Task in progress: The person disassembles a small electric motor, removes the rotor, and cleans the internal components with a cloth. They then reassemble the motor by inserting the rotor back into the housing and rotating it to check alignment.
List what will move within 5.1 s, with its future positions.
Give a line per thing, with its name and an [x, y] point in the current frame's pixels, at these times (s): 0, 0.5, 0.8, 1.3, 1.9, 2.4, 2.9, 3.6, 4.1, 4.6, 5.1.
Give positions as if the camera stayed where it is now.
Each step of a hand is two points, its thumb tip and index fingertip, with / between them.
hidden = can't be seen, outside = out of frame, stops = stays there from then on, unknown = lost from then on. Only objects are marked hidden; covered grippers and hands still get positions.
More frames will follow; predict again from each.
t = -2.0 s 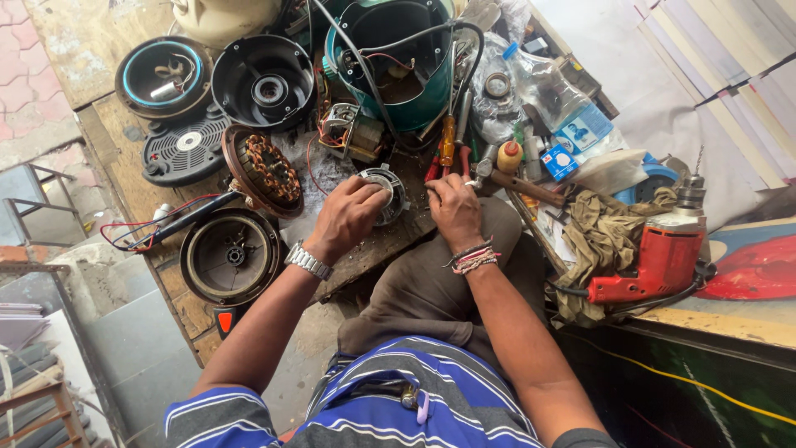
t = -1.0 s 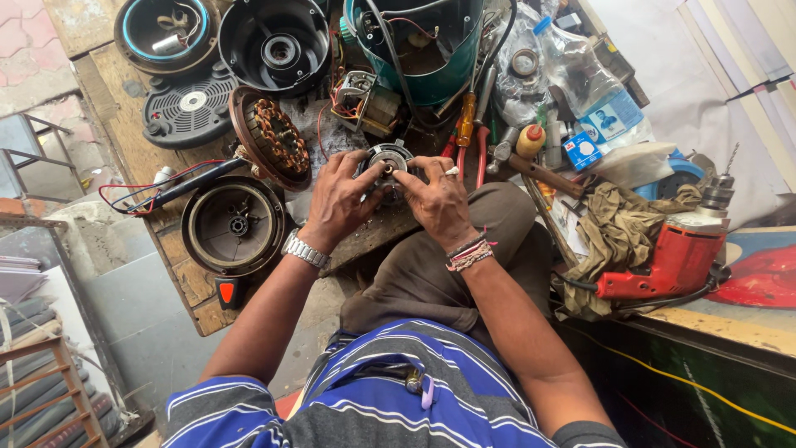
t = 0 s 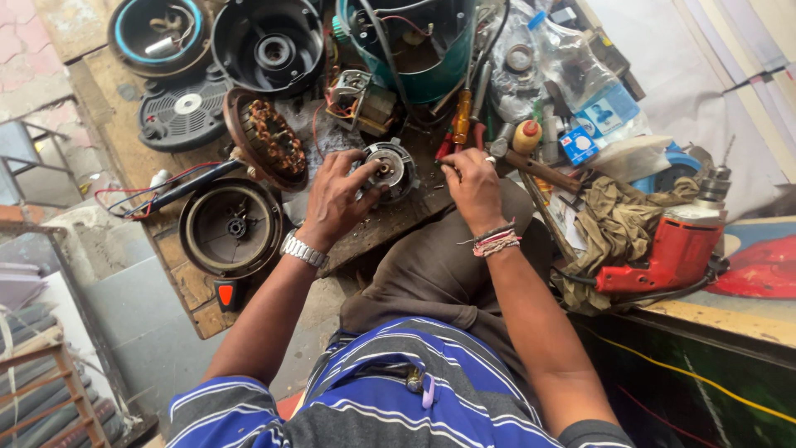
left hand: [383, 189]/[378, 164] [364, 183]/[359, 178] [384, 196]/[378, 192] [397, 182]/[408, 181] [388, 172]/[391, 194] [390, 172]/[393, 195] [392, 178]/[394, 185] [396, 181]/[388, 188] [394, 181]/[390, 185] [394, 177]/[392, 184] [397, 175]/[396, 176]
right hand: [442, 168]/[444, 161] [446, 189]/[445, 189] [439, 182]/[444, 177] [399, 186]/[404, 175] [398, 195]/[400, 183] [401, 194]/[402, 181] [401, 188]/[405, 181] [403, 192]/[403, 181] [403, 193]/[404, 182] [403, 190]/[404, 179] [407, 186]/[409, 175]

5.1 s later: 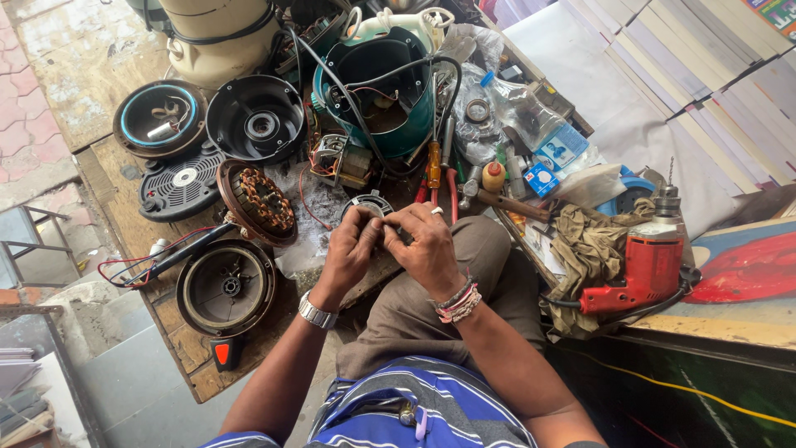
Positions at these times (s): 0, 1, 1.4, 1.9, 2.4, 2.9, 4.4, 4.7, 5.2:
left hand: [377, 221]/[378, 222] [364, 209]/[357, 208] [366, 211]/[358, 208] [367, 214]/[360, 214] [367, 217]/[361, 215] [361, 218]/[362, 209] [366, 235]/[357, 219] [369, 245]/[369, 220] [368, 244]/[361, 215]

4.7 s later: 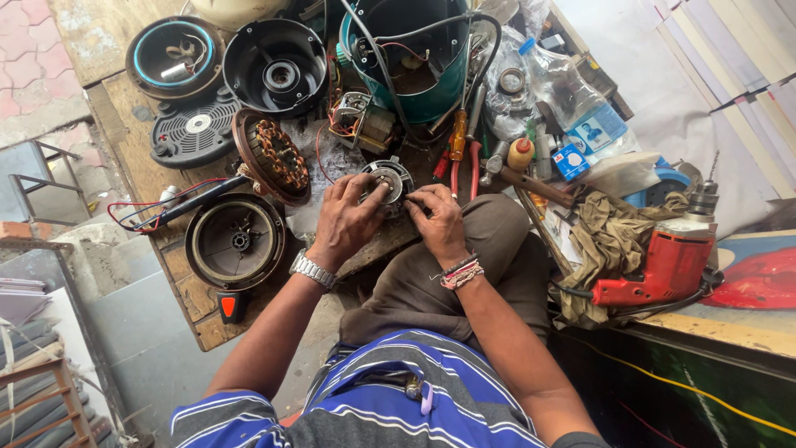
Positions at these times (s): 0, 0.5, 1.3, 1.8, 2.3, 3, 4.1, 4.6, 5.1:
round grey metal motor housing: [386, 187] [386, 187] [385, 179] [368, 154] [401, 179] [411, 190] [402, 192] stops
left hand: [383, 210]/[386, 184] [382, 208]/[378, 177] [369, 191]/[379, 167] [358, 176]/[365, 173] [380, 177]/[388, 178] [389, 179]/[395, 182] [384, 179]/[382, 187] stops
right hand: [407, 203]/[410, 196] [407, 202]/[409, 195] [428, 190]/[431, 185] [441, 170]/[443, 162] [434, 178]/[431, 167] [428, 187]/[426, 177] [409, 205]/[408, 191] [412, 201]/[410, 188] [413, 201]/[409, 183]

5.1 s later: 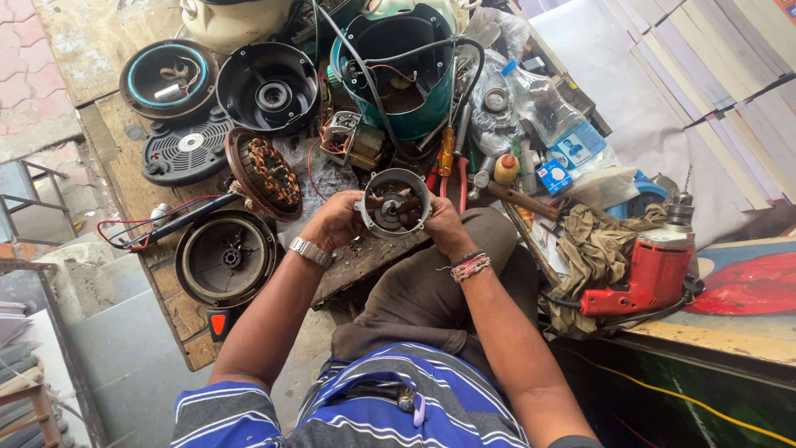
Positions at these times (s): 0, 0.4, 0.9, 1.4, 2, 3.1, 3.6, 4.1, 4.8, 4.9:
right hand: [404, 218]/[400, 201] [400, 222]/[398, 203] [399, 228]/[399, 217] [399, 228]/[400, 218] [398, 228]/[399, 217] [401, 221]/[398, 210] [398, 226]/[398, 211] [400, 224]/[399, 212] [402, 218]/[398, 201] [403, 218]/[397, 204]

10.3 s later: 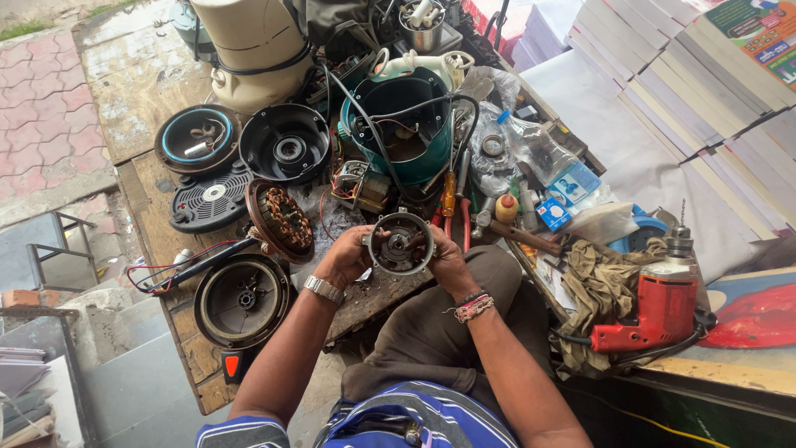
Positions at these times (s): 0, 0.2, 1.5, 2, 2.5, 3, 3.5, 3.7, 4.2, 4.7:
round grey metal motor housing: [402, 243] [399, 245] [399, 218] [411, 219] [407, 243] [401, 241] [403, 243] [402, 242] [398, 237] [396, 233]
left hand: [385, 228]/[389, 234] [384, 230]/[387, 235] [377, 222]/[381, 211] [372, 237]/[394, 214] [377, 238]/[398, 223] [375, 248]/[395, 218] [382, 260]/[397, 217] [382, 262]/[396, 212] [378, 251]/[385, 210] [375, 244]/[378, 209]
right hand: [410, 254]/[407, 247] [409, 255]/[407, 250] [420, 227]/[433, 203] [435, 196]/[431, 181] [416, 219]/[400, 201] [413, 219]/[395, 202] [412, 223]/[388, 209] [406, 224]/[385, 210] [416, 218]/[415, 189] [430, 246]/[431, 243]

